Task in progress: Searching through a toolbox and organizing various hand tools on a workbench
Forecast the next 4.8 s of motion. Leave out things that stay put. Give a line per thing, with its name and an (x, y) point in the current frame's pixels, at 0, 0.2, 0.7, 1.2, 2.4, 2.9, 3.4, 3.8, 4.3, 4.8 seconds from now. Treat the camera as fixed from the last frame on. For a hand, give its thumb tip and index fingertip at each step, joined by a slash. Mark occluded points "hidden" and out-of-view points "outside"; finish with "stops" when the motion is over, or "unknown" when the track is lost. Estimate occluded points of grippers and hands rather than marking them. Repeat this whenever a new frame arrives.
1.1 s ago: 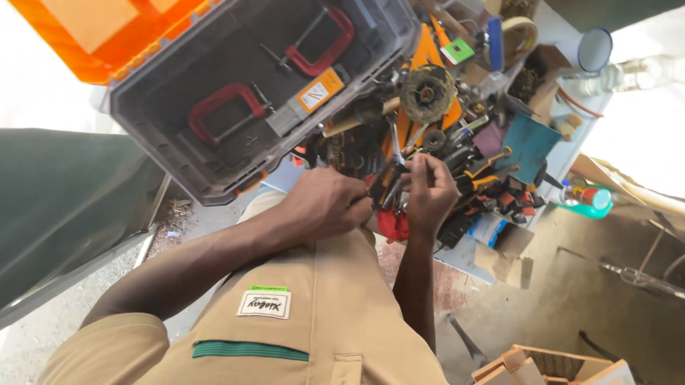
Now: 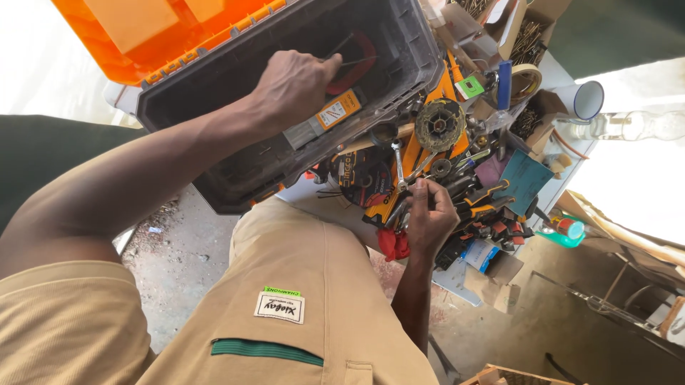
thin metal nail: (354, 62) (326, 81) (253, 131) (271, 138) hidden hidden hidden hidden hidden hidden
left hand: (307, 81)/(335, 54) (285, 90)/(287, 91) (249, 169)/(248, 171) (249, 143)/(249, 144) (266, 100)/(270, 76) (322, 52)/(332, 47) (327, 34)/(329, 39) (332, 54)/(340, 48) (438, 163)/(436, 161) (407, 134)/(404, 109)
right hand: (421, 181)/(419, 180) (425, 184)/(423, 182) (418, 170)/(415, 174) (422, 173)/(418, 175) (479, 212)/(474, 210) (465, 202)/(458, 201) (470, 214)/(462, 210) (453, 199)/(456, 195) (452, 178)/(460, 176) (459, 179)/(451, 176)

